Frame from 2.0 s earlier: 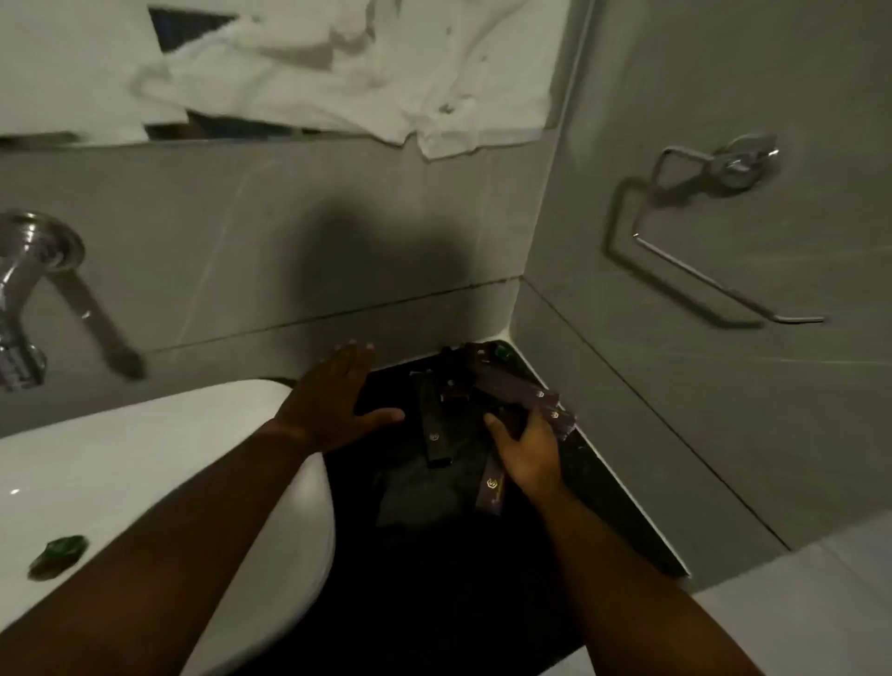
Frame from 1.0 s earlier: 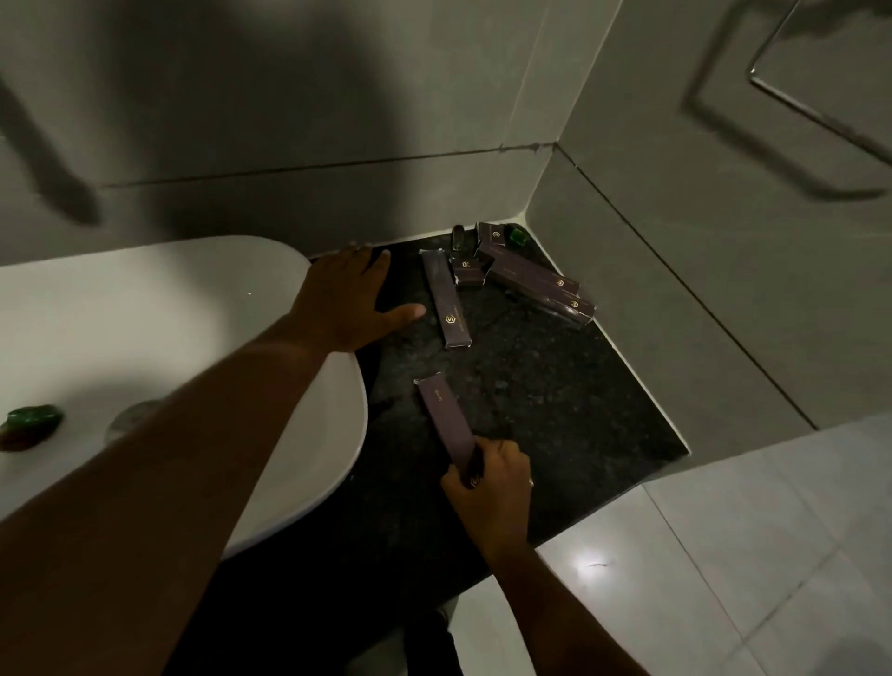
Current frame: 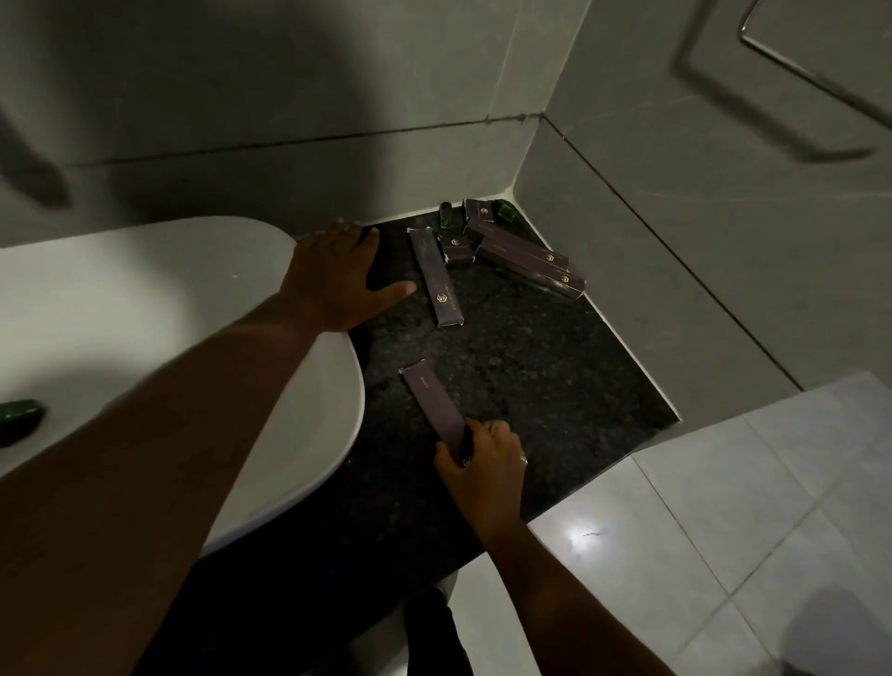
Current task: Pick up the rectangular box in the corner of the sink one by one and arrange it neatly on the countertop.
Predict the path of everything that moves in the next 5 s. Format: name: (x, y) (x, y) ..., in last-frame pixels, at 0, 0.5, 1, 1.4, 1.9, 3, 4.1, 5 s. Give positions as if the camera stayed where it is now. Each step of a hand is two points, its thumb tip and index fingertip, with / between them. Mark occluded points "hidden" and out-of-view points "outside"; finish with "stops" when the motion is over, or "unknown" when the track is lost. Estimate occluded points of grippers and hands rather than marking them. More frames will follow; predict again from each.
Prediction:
long wide gray-purple box: (436, 276) (434, 275) (482, 354) (497, 382) (496, 392) stops
long narrow purple-brown box: (530, 270) (530, 270) (530, 270) (530, 270) (530, 270) (527, 269) (545, 360) (552, 358)
right hand: (438, 443)/(463, 420) (428, 310)/(464, 310) (495, 405)/(512, 388) (506, 437)/(525, 417) (506, 446)/(525, 426) (554, 302)/(573, 280) (555, 404)/(571, 394) (536, 272)/(550, 252)

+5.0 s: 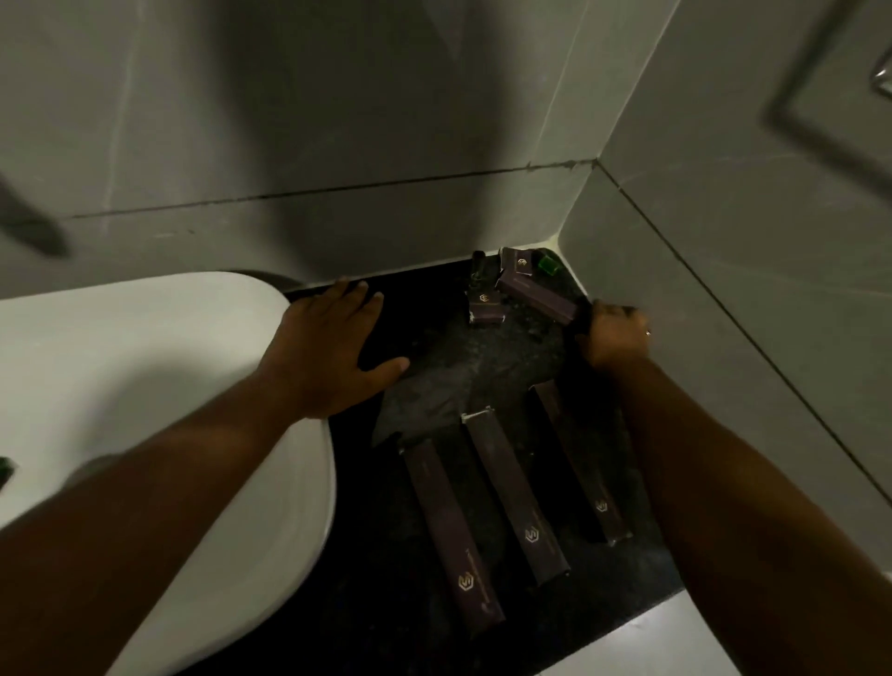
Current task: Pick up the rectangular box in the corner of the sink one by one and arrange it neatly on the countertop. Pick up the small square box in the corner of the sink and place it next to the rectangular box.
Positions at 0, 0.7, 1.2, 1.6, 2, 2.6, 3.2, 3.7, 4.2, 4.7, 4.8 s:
long narrow purple-brown box: (548, 301) (635, 429) (634, 427) (638, 438) (642, 448) stops
small square brown box: (486, 308) (486, 308) (486, 308) (486, 308) (479, 300) (402, 403) stops
small square brown box: (517, 262) (517, 262) (517, 262) (517, 262) (517, 262) (517, 262) (517, 262) (514, 254) (519, 270) (460, 368) (461, 370)
left hand: (404, 356)/(372, 292) (407, 358)/(375, 294) (406, 362)/(375, 299) (404, 359)/(371, 298) (398, 357)/(368, 296) (378, 348)/(370, 290) stops
right hand: (577, 336)/(596, 313) (640, 481)/(662, 473) (639, 476)/(668, 461) (557, 358)/(579, 337) (454, 312)/(496, 306) (386, 412)/(422, 395) (484, 301)/(522, 302) (498, 263)/(533, 261) (497, 294)/(522, 285) (480, 399)/(465, 346) (480, 396)/(461, 351)

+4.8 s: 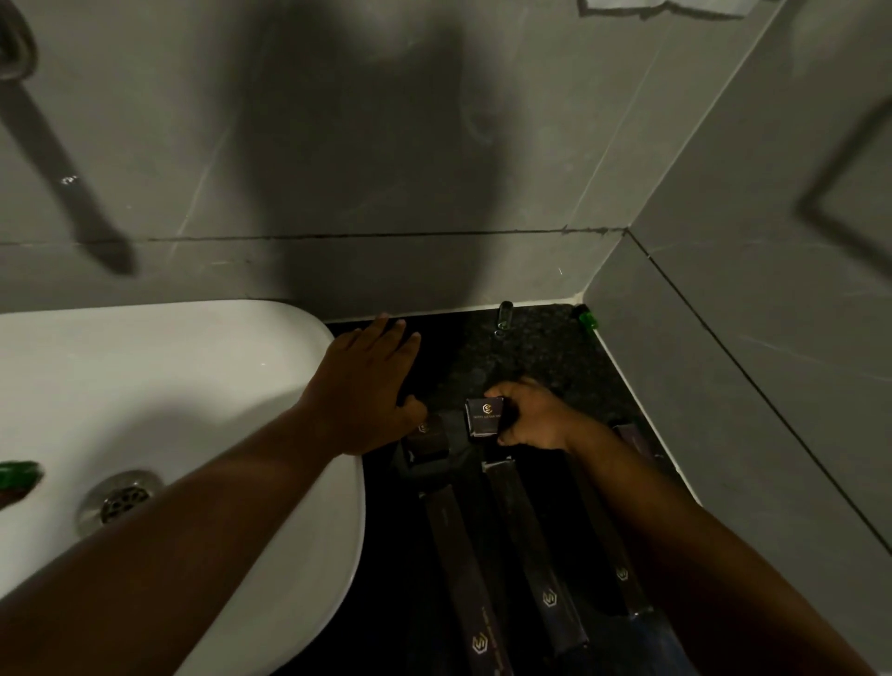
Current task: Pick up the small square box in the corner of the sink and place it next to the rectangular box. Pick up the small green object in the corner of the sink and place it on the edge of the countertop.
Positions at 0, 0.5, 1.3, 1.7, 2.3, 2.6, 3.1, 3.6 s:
small pale green bottle: (503, 319) (503, 319) (521, 312) (556, 395) (550, 401) stops
small bright green bottle: (587, 319) (587, 319) (587, 319) (587, 319) (587, 319) (573, 308) (590, 329) (607, 387)
right hand: (503, 446)/(486, 398) (507, 421)/(505, 375) (510, 321)/(515, 320) (553, 409)/(560, 389) (599, 327)/(602, 333) (568, 311)/(570, 306) (580, 341)/(584, 332) (602, 397)/(606, 387)

